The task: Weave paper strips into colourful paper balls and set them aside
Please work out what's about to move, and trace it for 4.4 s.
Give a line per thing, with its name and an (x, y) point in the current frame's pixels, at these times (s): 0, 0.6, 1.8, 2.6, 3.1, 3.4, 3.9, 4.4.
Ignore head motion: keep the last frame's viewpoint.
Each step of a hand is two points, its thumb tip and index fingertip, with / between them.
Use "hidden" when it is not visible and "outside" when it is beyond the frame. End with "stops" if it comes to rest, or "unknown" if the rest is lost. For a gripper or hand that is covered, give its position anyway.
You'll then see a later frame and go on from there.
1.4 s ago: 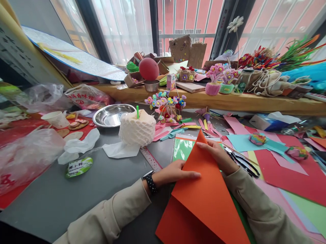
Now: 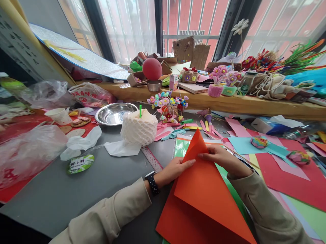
orange paper sheet: (204, 195) (201, 197) (201, 201) (199, 203) (199, 202) (199, 204) (203, 197) (215, 144)
left hand: (196, 161)/(200, 167) (200, 169)/(199, 175) (200, 167)/(200, 172) (200, 171)/(200, 174) (198, 164)/(199, 171) (199, 166)/(200, 171) (201, 157)/(200, 164) (230, 104)/(226, 101)
right hand: (199, 156)/(192, 156) (198, 149)/(196, 151) (199, 148)/(196, 152) (199, 148)/(195, 150) (198, 147)/(194, 149) (199, 146)/(194, 146) (206, 144)/(199, 142) (234, 139)/(220, 135)

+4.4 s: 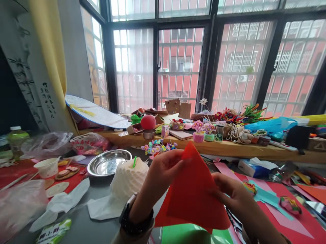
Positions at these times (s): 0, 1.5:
orange paper sheet: (193, 193) (224, 215)
left hand: (192, 163)/(193, 158) (198, 174)/(202, 162)
right hand: (208, 188)/(200, 185) (235, 197)/(225, 186)

